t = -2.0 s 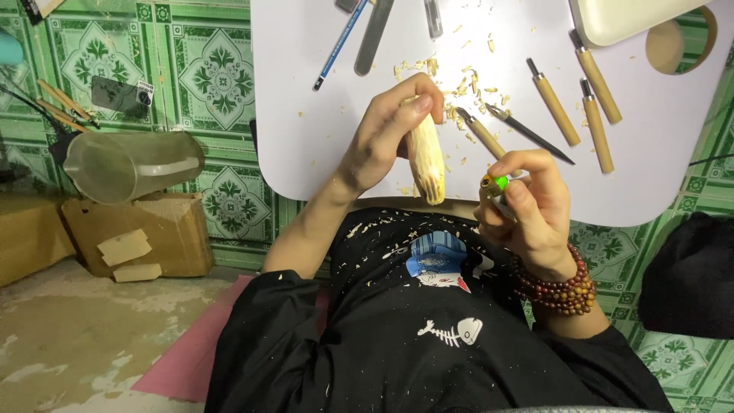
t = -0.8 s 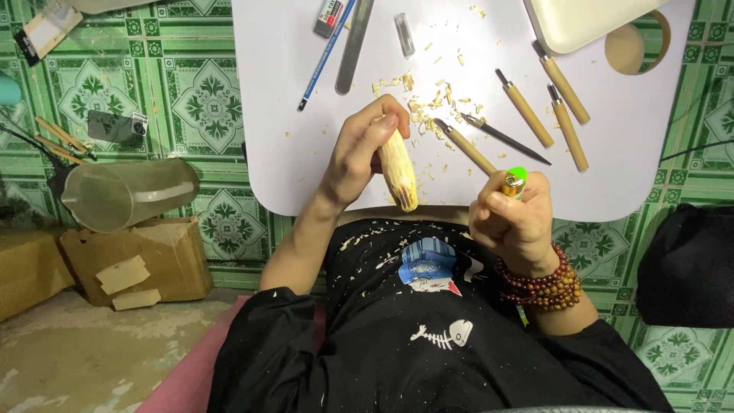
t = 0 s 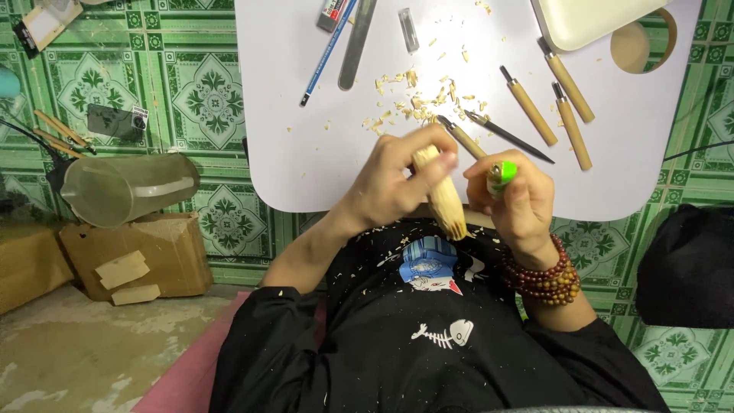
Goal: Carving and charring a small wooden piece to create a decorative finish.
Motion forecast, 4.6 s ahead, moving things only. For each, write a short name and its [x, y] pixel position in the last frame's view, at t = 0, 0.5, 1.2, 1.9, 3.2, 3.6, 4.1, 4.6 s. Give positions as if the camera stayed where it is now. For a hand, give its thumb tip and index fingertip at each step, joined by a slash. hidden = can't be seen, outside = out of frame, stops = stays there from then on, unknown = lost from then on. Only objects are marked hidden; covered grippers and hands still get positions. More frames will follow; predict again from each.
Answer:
carved wooden piece with charred tip: [440, 193] [433, 165] [438, 167] [434, 164] [430, 141] stops
green and white lighter: [499, 180] [497, 200] [500, 194] [484, 189] [494, 178] [487, 184] stops
left hand: [450, 156]/[462, 162] [411, 123]/[436, 131] [428, 130]/[445, 136] [427, 129]/[446, 140] [402, 117]/[416, 113] stops
right hand: [524, 178]/[472, 177] [484, 218]/[481, 200] [488, 197]/[488, 197] [469, 190]/[489, 188] [502, 160]/[485, 206] stops

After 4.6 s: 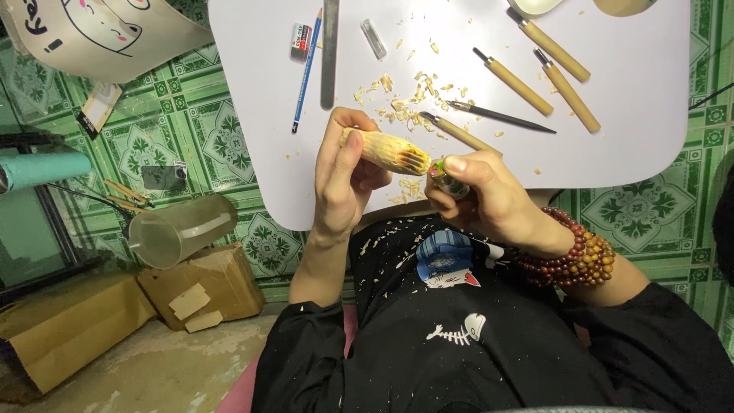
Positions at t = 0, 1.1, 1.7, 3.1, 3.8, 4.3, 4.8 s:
green and white lighter: [450, 179] [445, 191] [447, 188] [449, 192] [453, 178] [458, 170] [464, 158]
left hand: [352, 137]/[369, 126] [347, 142]/[359, 130] [346, 142]/[357, 132] [349, 147]/[359, 131] [363, 152]/[367, 135] [365, 153]/[367, 136] [366, 159]/[370, 138]
right hand: [454, 155]/[457, 207] [445, 170]/[456, 220] [448, 165]/[456, 215] [445, 168]/[455, 214] [456, 146]/[455, 200] [465, 133]/[463, 190] [475, 120]/[467, 175]

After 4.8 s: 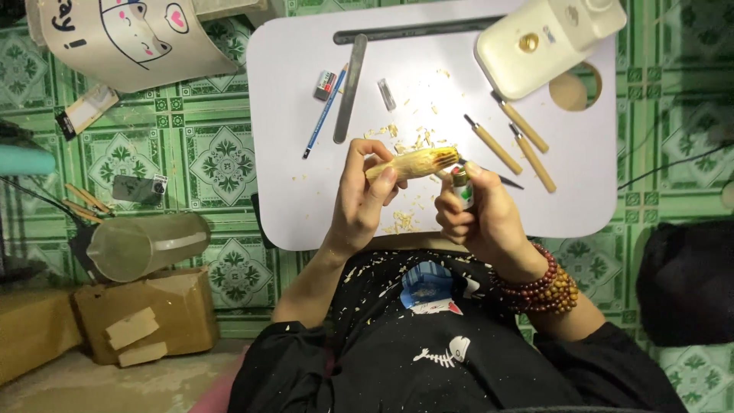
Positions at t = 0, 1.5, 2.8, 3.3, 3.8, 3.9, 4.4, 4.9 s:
carved wooden piece with charred tip: [413, 164] [424, 154] stops
left hand: [391, 172]/[391, 159] [402, 175]/[410, 143] [404, 176]/[415, 147] [404, 177]/[413, 148] [406, 173]/[413, 144] [405, 174]/[412, 143] [403, 174]/[407, 140] [400, 172]/[406, 138]
right hand: [475, 157]/[463, 202] [486, 156]/[469, 203] [492, 150]/[473, 199] [490, 150]/[471, 198] [477, 158]/[462, 205] [485, 150]/[470, 198] [477, 154]/[463, 203] [485, 150]/[469, 199]

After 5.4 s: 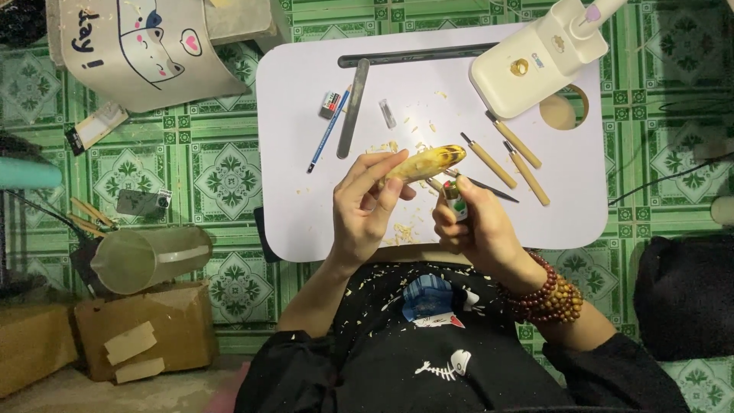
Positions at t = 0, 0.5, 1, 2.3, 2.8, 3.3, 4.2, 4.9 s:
green and white lighter: [455, 201] [460, 193] [464, 193] [453, 194] [452, 196] [448, 197] [453, 198] [464, 184]
right hand: [467, 172]/[456, 218] [472, 165]/[460, 213] [476, 161]/[464, 210] [462, 165]/[451, 214] [462, 167]/[450, 216] [457, 169]/[445, 219] [461, 170]/[450, 219] [475, 153]/[462, 205]

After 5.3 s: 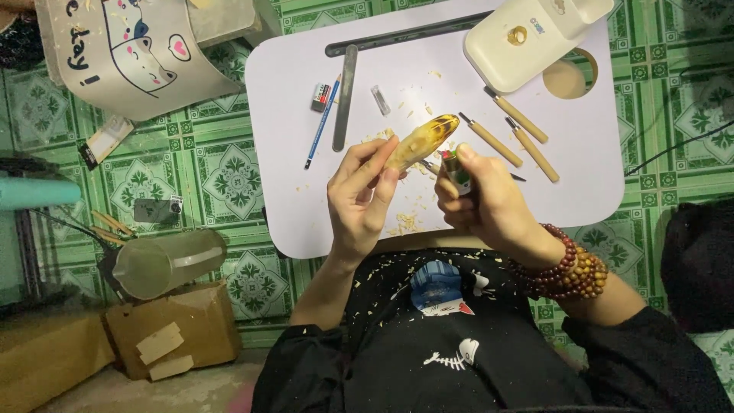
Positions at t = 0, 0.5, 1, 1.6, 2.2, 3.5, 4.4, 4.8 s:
left hand: [393, 172]/[394, 138] [397, 171]/[394, 138] [405, 171]/[394, 141] [407, 175]/[395, 148] [407, 176]/[395, 150] [404, 175]/[392, 152] [403, 174]/[398, 164] [404, 174]/[405, 170]
right hand: [463, 138]/[456, 194] [469, 133]/[460, 189] [457, 146]/[448, 200] [467, 135]/[459, 190] [466, 135]/[456, 191] [471, 131]/[464, 186] [476, 128]/[467, 186] [464, 140]/[462, 197]

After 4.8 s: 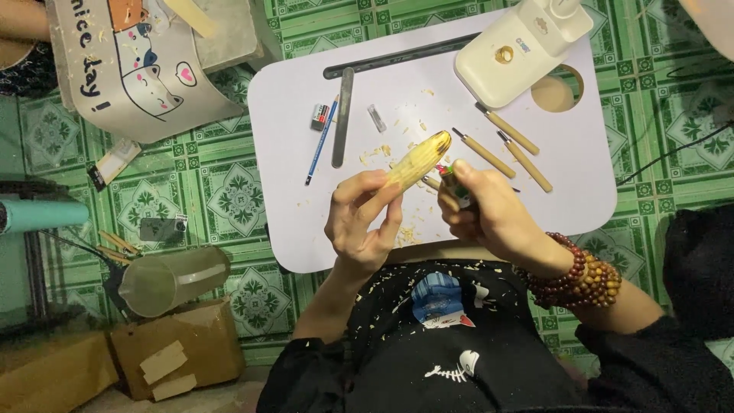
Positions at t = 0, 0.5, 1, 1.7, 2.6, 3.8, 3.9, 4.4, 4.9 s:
left hand: [401, 188]/[401, 185] [401, 189]/[403, 186] [400, 188]/[408, 186] [400, 196]/[423, 196] [403, 197]/[429, 195] [405, 197]/[429, 195] [403, 199]/[427, 195] [405, 194]/[412, 195] [408, 191]/[406, 190]
right hand: [458, 155]/[458, 210] [459, 158]/[459, 211] [459, 157]/[460, 208] [460, 153]/[470, 205] [468, 155]/[485, 209] [463, 156]/[486, 211] stops

